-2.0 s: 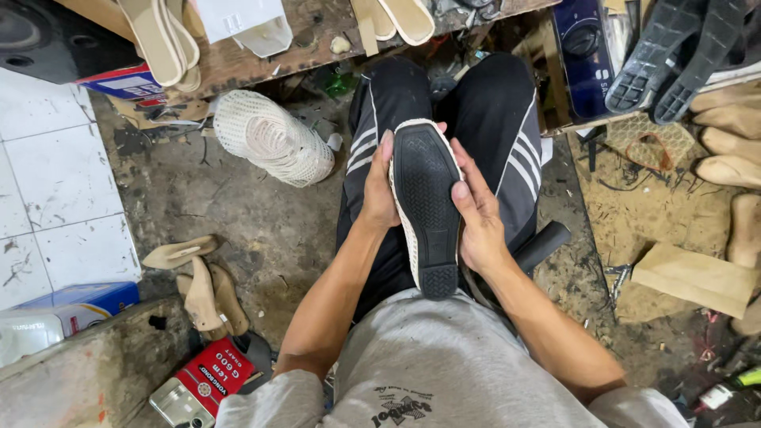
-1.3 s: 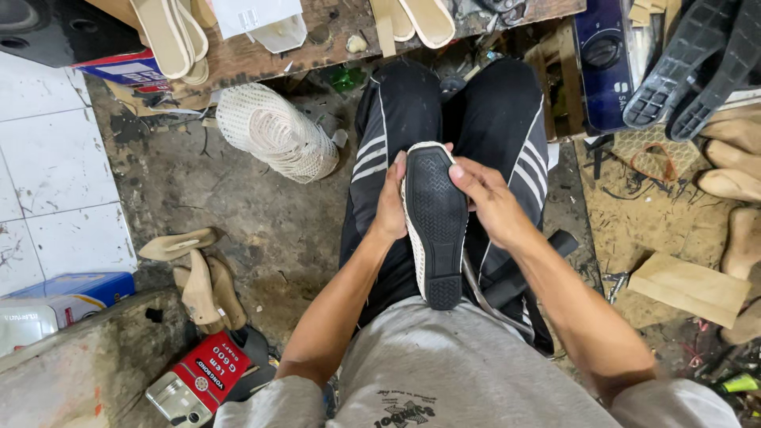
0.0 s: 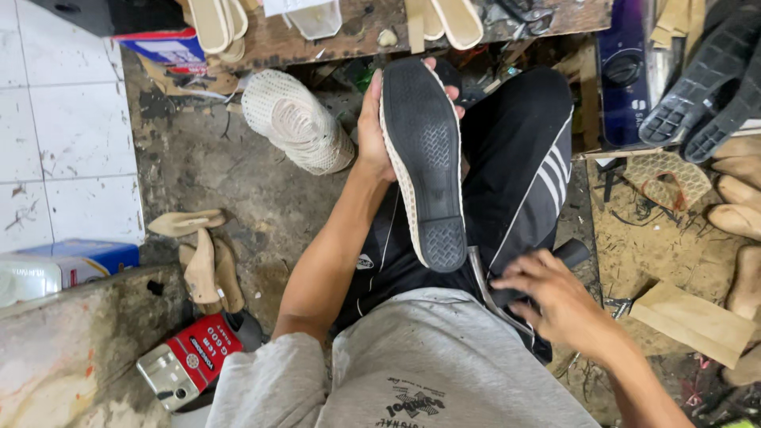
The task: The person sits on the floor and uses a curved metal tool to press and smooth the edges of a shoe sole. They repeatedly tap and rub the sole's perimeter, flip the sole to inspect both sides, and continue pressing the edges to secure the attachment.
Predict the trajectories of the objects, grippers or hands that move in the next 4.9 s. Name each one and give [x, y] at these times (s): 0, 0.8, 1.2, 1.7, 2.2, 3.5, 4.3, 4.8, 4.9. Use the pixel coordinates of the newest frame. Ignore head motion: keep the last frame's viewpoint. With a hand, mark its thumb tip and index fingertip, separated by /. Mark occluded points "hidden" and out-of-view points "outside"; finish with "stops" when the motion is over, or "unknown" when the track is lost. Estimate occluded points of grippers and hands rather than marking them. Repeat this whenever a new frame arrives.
white woven shoe with black sole on a last: [424, 164] [449, 222] [448, 227] [451, 238] [454, 233] [464, 233] [451, 236] [494, 139] [493, 157]
curved metal hammer with black handle: [505, 291] [568, 268] [538, 229] [541, 219] [548, 220] [535, 165] [532, 107] [563, 211] [557, 226]
left hand: [374, 73]/[432, 62] [441, 158]/[470, 140] [465, 136]/[491, 154] [456, 139]/[482, 172] [460, 143]/[485, 176] [469, 149]/[494, 180] [458, 125]/[484, 147] [520, 43]/[566, 78] [521, 67]/[556, 103]
right hand: [511, 311]/[488, 279] [539, 252]/[536, 233] [522, 228]/[505, 213] [511, 229]/[503, 215] [514, 224]/[510, 213] [515, 165]/[502, 158] [496, 137]/[486, 137] [563, 222]/[560, 188] [562, 236]/[556, 205]

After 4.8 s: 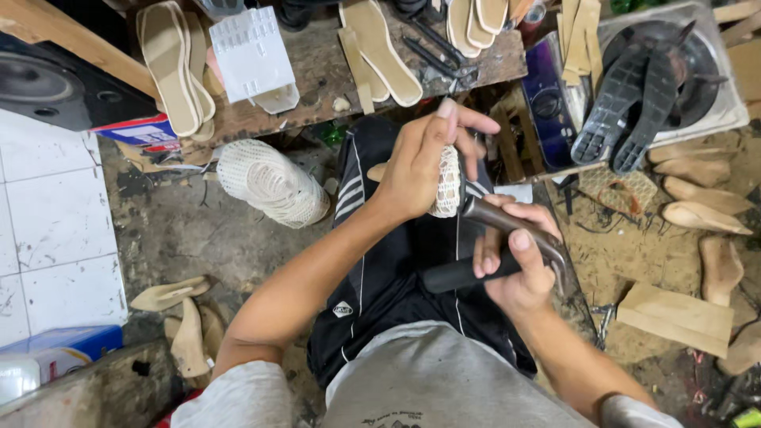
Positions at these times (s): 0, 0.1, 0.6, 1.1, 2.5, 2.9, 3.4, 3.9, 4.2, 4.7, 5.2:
white woven shoe with black sole on a last: [445, 181] [448, 195] [420, 195] [420, 201] [422, 212] [424, 210] [428, 214] [430, 217] [433, 220] [438, 229] [440, 238]
curved metal hammer with black handle: [514, 235] [512, 249] [528, 274] [529, 285] [538, 320] [539, 326] [531, 303] [527, 285] [529, 278] [535, 276] [523, 258]
left hand: [448, 103]/[495, 123] [454, 120]/[492, 143] [468, 164]/[490, 195] [464, 184]/[482, 213] [435, 229]/[420, 221] [442, 238]/[416, 223] [445, 248]/[412, 228] [451, 259]/[415, 233] [453, 267]/[413, 241] [457, 276]/[416, 246] [459, 285]/[415, 251]
right hand: [521, 244]/[513, 213] [523, 256]/[514, 229] [535, 267]/[520, 246] [518, 280]/[508, 257] [506, 317]/[501, 300] [507, 310]/[497, 298] [509, 294]/[507, 282] [513, 276]/[505, 267] [514, 267]/[507, 259] [492, 274]/[490, 262] [499, 248]/[494, 241]

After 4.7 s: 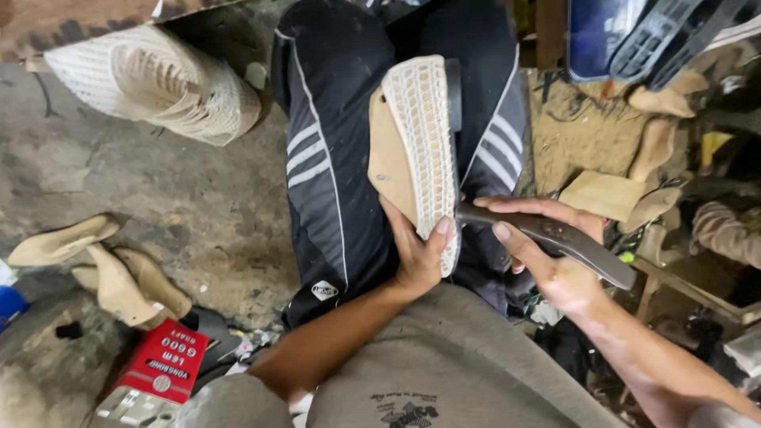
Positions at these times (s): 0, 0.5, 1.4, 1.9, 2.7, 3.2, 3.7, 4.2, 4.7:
white woven shoe with black sole on a last: [420, 159] [421, 167] [427, 175] [431, 180] [422, 199] [417, 197] [419, 198] [418, 200] [418, 192]
curved metal hammer with black handle: [542, 235] [534, 219] [540, 193] [541, 169] [504, 194] [505, 193] [511, 219] [508, 218] [515, 225]
left hand: [446, 221]/[392, 177] [446, 229]/[389, 181] [449, 236]/[391, 192] [453, 237]/[392, 192] [408, 171]/[400, 113] [430, 134]/[422, 113] [435, 143]/[427, 117] stops
right hand: [494, 232]/[489, 213] [508, 206]/[499, 190] [499, 194]/[493, 178] [506, 152]/[496, 135] [511, 178]/[480, 172] [505, 181]/[480, 171] [497, 213]/[473, 203] [491, 213]/[464, 207] [481, 225]/[470, 209]

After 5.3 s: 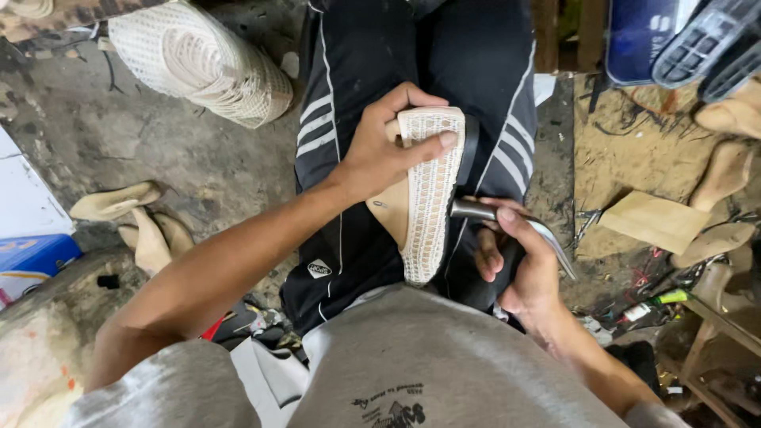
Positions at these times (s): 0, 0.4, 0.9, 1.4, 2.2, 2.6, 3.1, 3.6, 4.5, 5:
white woven shoe with black sole on a last: [426, 193] [425, 191] [421, 190] [424, 198] [423, 198] [430, 202] [419, 210] [425, 210] [421, 220] [414, 212]
curved metal hammer with black handle: [514, 226] [526, 229] [520, 207] [524, 213] [528, 207] [544, 207] [533, 206] [568, 220] [572, 202] [544, 230]
left hand: [453, 140]/[445, 113] [452, 142]/[447, 112] [442, 133]/[446, 106] [454, 140]/[456, 120] [447, 140]/[454, 119] [461, 154]/[458, 134] [439, 163]/[448, 139] [454, 177]/[457, 151] [444, 188]/[449, 168] [404, 166]/[418, 160]
right hand: [512, 206]/[488, 197] [489, 214]/[484, 194] [504, 196]/[492, 176] [513, 207]/[498, 185] [518, 199]/[492, 179] [517, 206]/[504, 186] [520, 203]/[497, 186] [528, 214]/[519, 194] [525, 211]/[511, 187] [533, 227]/[517, 196]

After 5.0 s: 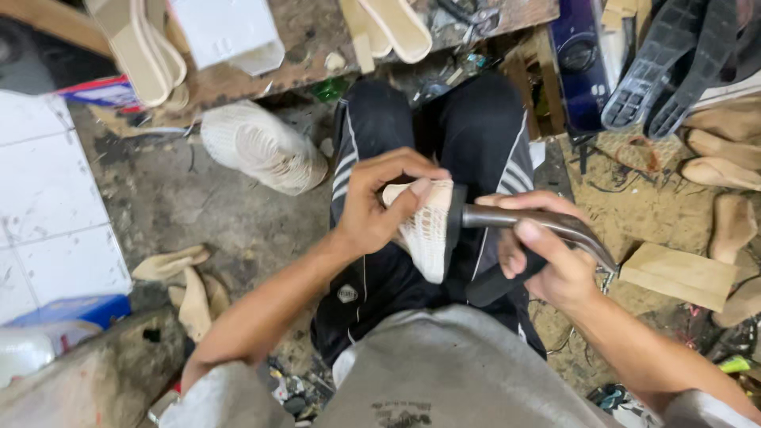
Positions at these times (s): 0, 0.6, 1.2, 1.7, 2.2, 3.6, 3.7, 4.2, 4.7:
white woven shoe with black sole on a last: [428, 226] [444, 193] [442, 177] [434, 209] [443, 208] [445, 207] [446, 208] [458, 217] [449, 206]
curved metal hammer with black handle: [537, 228] [548, 252] [587, 248] [546, 283] [550, 306] [546, 278] [547, 277] [558, 260] [535, 236]
left hand: [418, 188]/[429, 183] [449, 208]/[435, 205] [451, 206]/[437, 209] [435, 239]/[437, 223] [452, 259]/[437, 241] [453, 258]/[442, 242] [455, 260]/[444, 241] [464, 269]/[446, 240] [458, 255]/[441, 233]
right hand: [528, 227]/[510, 203] [548, 264]/[531, 232] [550, 263]/[532, 239] [540, 277]/[515, 267] [514, 304]/[507, 286] [525, 265]/[508, 260] [516, 272]/[506, 263] [516, 256]/[511, 245] [504, 226]/[496, 222]

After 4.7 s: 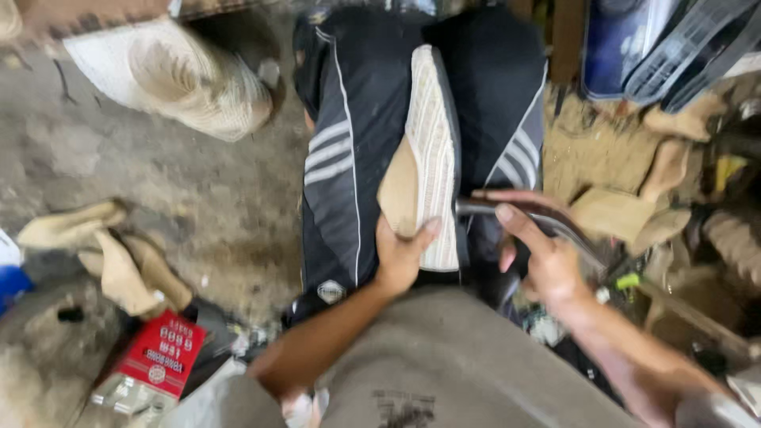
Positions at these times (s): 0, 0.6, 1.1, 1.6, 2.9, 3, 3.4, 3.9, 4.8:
white woven shoe with black sole on a last: [428, 166] [429, 161] [416, 209] [420, 215] [424, 226] [426, 227] [424, 227] [408, 200] [421, 69]
curved metal hammer with black handle: [529, 220] [546, 200] [511, 225] [521, 212] [534, 185] [532, 182] [535, 165] [515, 101] [594, 136]
left hand: [437, 224]/[417, 195] [434, 211]/[423, 192] [421, 250]/[406, 222] [423, 260]/[406, 226] [434, 275]/[412, 241] [435, 275]/[411, 240] [435, 269]/[411, 237] [424, 242]/[401, 211] [347, 52]/outside
right hand: [498, 209]/[485, 198] [497, 187]/[493, 164] [502, 216]/[484, 203] [511, 202]/[494, 189] [506, 185]/[489, 171] [514, 162]/[490, 156] [494, 164]/[480, 153] [476, 95]/[462, 93] [561, 120]/[559, 96]

